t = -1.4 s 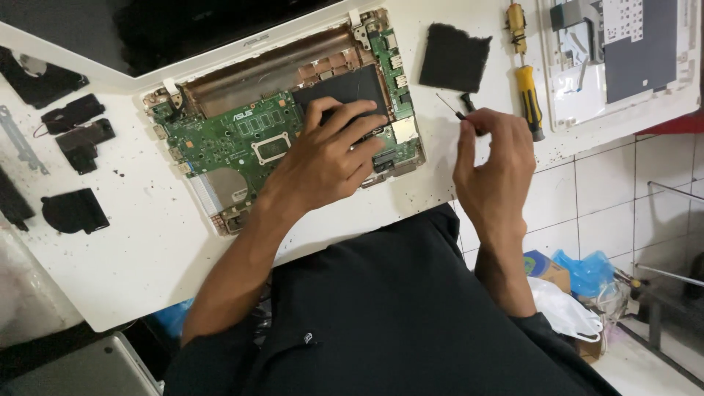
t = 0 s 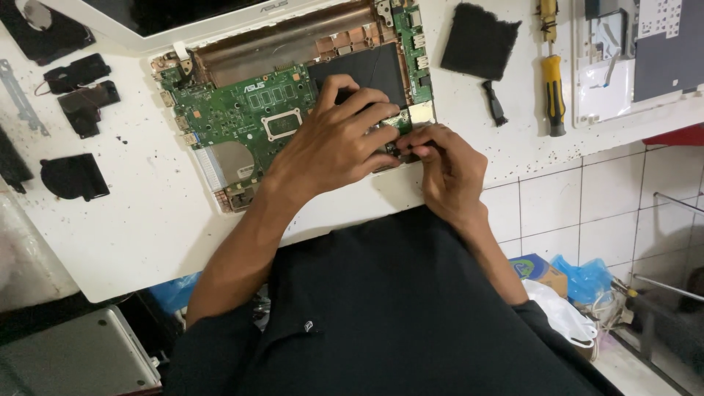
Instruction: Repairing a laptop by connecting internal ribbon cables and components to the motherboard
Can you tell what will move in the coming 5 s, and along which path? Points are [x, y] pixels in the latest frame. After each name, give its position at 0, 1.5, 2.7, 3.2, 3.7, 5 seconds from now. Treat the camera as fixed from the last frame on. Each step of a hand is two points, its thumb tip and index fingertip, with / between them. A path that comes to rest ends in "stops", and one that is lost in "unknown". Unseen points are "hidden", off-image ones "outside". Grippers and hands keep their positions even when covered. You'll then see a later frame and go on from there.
small black precision screwdriver: [405, 152] hidden [384, 160] hidden hidden [347, 184]
left hand: [401, 163]/[389, 135] [396, 187]/[403, 182] [378, 180]/[377, 155] [386, 184]/[366, 179] [380, 191]/[362, 180] [99, 177]/[95, 176]
right hand: [419, 143]/[413, 139] [397, 161]/[393, 173] [374, 179]/[396, 163] [384, 180]/[399, 166] [387, 180]/[403, 163] [345, 197]/[357, 170]

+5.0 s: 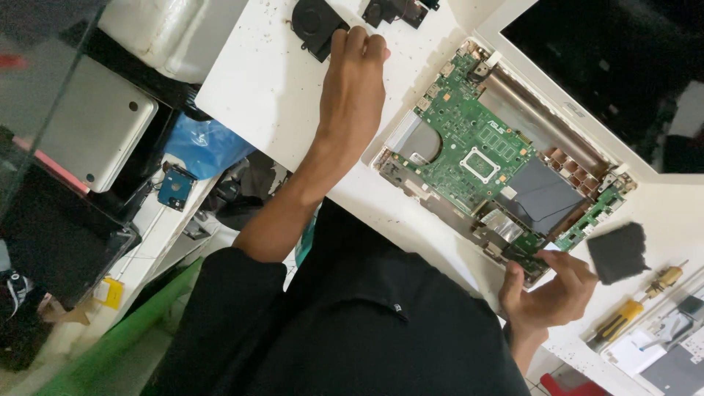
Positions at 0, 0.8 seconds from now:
left hand: [377, 55]/[380, 54] [291, 7]/[282, 17]
right hand: [518, 263]/[550, 258] [528, 252]/[524, 252]

